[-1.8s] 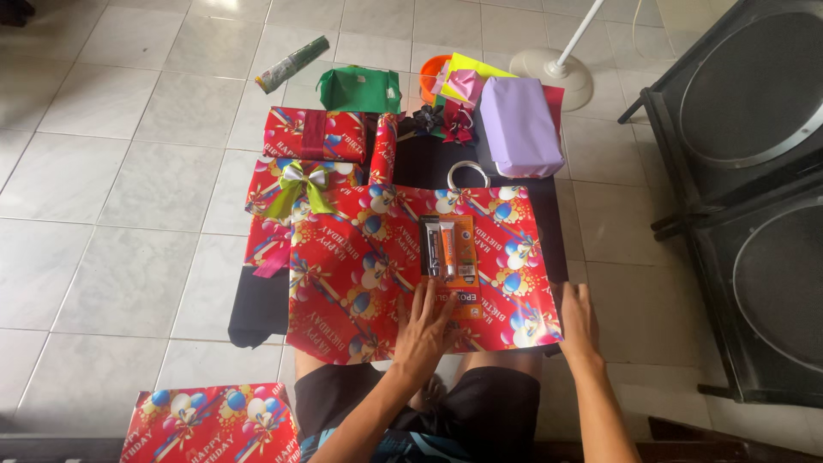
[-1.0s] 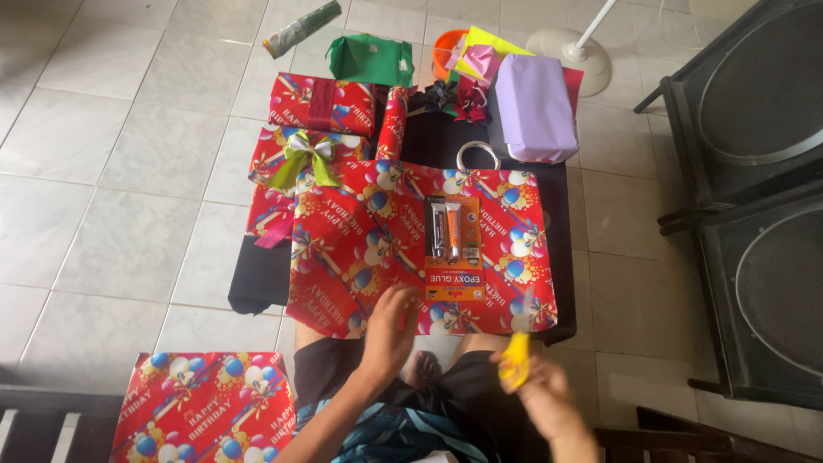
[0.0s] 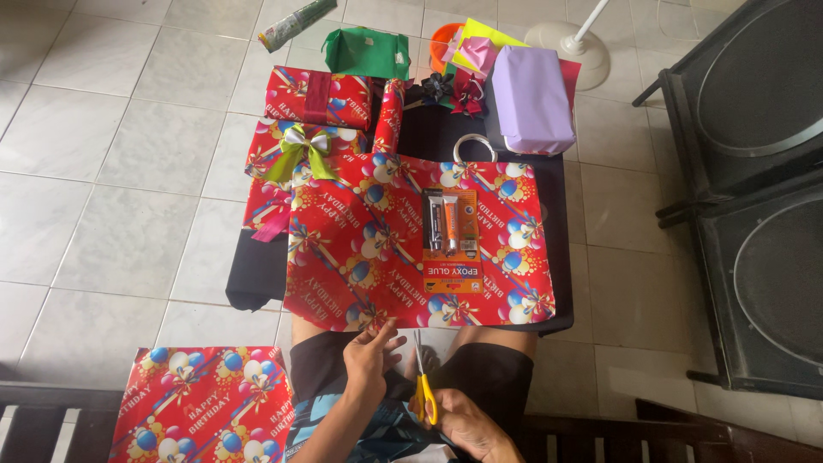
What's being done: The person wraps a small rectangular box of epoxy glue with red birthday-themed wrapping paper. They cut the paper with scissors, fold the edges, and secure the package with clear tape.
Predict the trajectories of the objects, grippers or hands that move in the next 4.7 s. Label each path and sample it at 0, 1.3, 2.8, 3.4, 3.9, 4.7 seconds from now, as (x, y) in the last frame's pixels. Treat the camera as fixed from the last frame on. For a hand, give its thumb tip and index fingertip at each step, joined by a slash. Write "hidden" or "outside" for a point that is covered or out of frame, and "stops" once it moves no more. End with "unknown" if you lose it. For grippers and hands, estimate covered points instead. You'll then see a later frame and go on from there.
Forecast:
yellow-handled scissors: (423, 383) (429, 376) (434, 358) (434, 358) (434, 358) (434, 347)
left hand: (392, 322)/(390, 326) (388, 324)/(388, 332) (410, 324)/(410, 338) stops
right hand: (424, 405)/(412, 409) (429, 401)/(421, 406) (438, 378)/(423, 381) (438, 383)/(432, 386) (435, 382)/(432, 388) (437, 365)/(427, 371)

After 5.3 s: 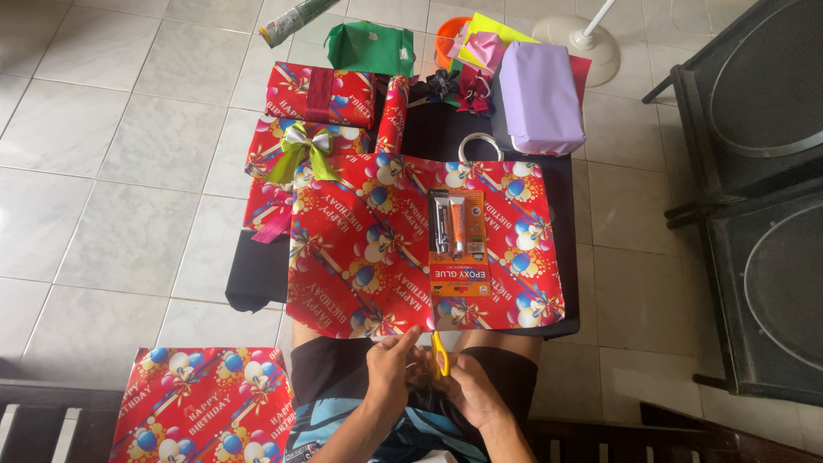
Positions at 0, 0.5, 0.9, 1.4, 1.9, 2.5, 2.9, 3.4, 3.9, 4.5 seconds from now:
yellow-handled scissors: (437, 342) (437, 334) (436, 327) (438, 317) (437, 314) (437, 302) (437, 295) (438, 284) (443, 290) (437, 277)
right hand: (441, 361)/(423, 357) (439, 350)/(425, 355) (440, 342)/(432, 355) (444, 330)/(436, 337) (444, 326)/(436, 335) (442, 319)/(440, 327) (441, 311)/(442, 325) (442, 295)/(445, 310) (457, 298)/(445, 315) (444, 286)/(442, 304)

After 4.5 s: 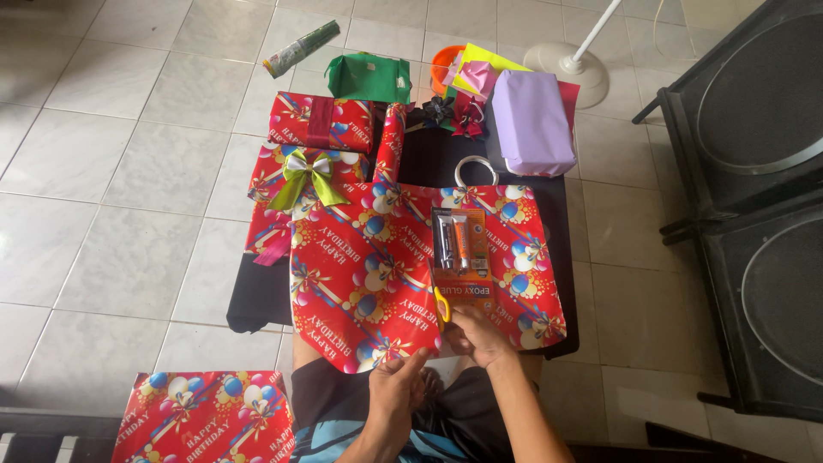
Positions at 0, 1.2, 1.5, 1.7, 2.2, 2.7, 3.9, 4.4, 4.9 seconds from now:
yellow-handled scissors: (437, 295) (437, 278) (436, 273) (434, 272) (435, 261) (434, 252) (422, 231) (419, 223) (416, 219)
left hand: (423, 353)/(428, 366) (423, 349)/(416, 374) (425, 351)/(423, 372) (425, 349)/(419, 374) (425, 352)/(415, 378) stops
right hand: (444, 303)/(442, 321) (440, 289)/(441, 300) (437, 284)/(436, 295) (434, 283)/(440, 294) (438, 272)/(434, 282) (440, 261)/(437, 278) (428, 243)/(431, 249) (425, 236)/(422, 239) (422, 234)/(422, 239)

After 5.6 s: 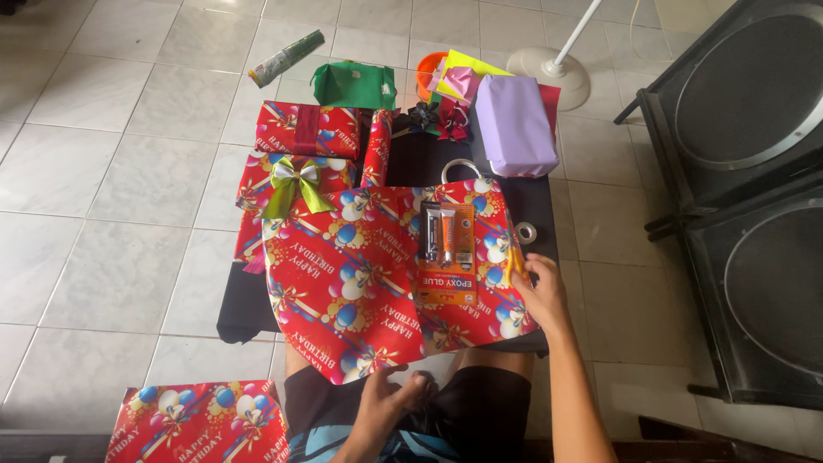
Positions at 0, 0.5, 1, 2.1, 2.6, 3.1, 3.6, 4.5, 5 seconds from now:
yellow-handled scissors: (516, 260) (526, 299) (528, 341) (416, 367) (544, 309) (535, 304) (533, 309) (518, 312) (509, 286)
red birthday wrapping paper sheet: (401, 277) (401, 282) (400, 295) (439, 221) (434, 217) (430, 211) (426, 215) (421, 213) (414, 217)
orange epoxy glue pack: (446, 255) (446, 255) (446, 255) (446, 255) (478, 278) (439, 274) stops
left hand: (417, 375)/(411, 366) (415, 362)/(409, 367) (364, 358)/(367, 364) (361, 173)/(352, 172) (477, 311)/(491, 257) (380, 282)/(364, 250) (368, 280)/(357, 280) (364, 269)/(359, 267) (361, 293)/(343, 261)
right hand: (514, 274)/(522, 267) (525, 315)/(524, 316) (521, 364)/(519, 351) (406, 382)/(404, 367) (533, 323)/(527, 315) (529, 320)/(522, 305) (527, 324)/(521, 308) (510, 331)/(507, 323) (503, 304)/(500, 307)

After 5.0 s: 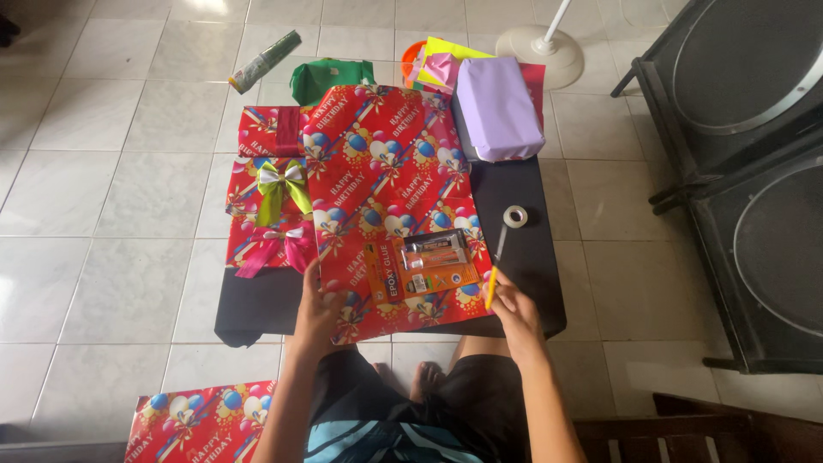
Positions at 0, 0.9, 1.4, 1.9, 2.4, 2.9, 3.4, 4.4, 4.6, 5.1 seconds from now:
yellow-handled scissors: (494, 274) (430, 227) (475, 263) (481, 367) (496, 349) (496, 348) (494, 342) (486, 334) (488, 328) (485, 324)
orange epoxy glue pack: (422, 266) (388, 238) (362, 260) (376, 248) (375, 250) (368, 253) (369, 254) (361, 254) stops
left hand: (345, 290)/(326, 259) (331, 261)/(329, 249) (330, 268)/(334, 254) (339, 252)/(344, 237) (335, 252)/(339, 239) (329, 258)/(335, 245) (331, 259)/(335, 244) (323, 260)/(328, 245) stops
right hand: (488, 293)/(486, 296) (433, 245)/(434, 248) (478, 289)/(464, 289) (500, 376)/(477, 398) (509, 360)/(489, 371) (508, 361)/(492, 373) (508, 351)/(489, 362) (495, 347)/(489, 358) (504, 335)/(488, 350) (493, 330)/(486, 343)

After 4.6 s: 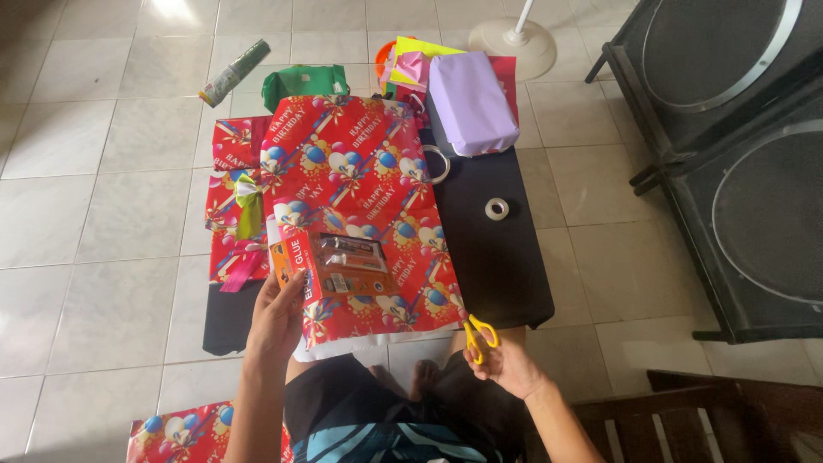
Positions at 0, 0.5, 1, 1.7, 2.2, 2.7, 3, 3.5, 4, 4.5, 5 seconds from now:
yellow-handled scissors: (472, 325) (469, 322) (475, 309) (478, 297) (479, 300) (480, 285) (479, 297) (487, 292) (475, 278) (472, 282) (472, 268)
orange epoxy glue pack: (332, 266) (334, 267) (332, 281) (346, 279) stops
left hand: (296, 276)/(298, 259) (299, 278)/(302, 261) (297, 291)/(291, 275) (317, 302)/(288, 259) stops
right hand: (488, 332)/(474, 347) (477, 327)/(471, 341) (488, 315)/(476, 328) (485, 299)/(476, 316) (484, 302)/(472, 313) (487, 284)/(478, 304) (481, 303)/(479, 312) (502, 281)/(492, 320) (484, 273)/(480, 303) (477, 293)/(476, 304) (482, 270)/(477, 288)

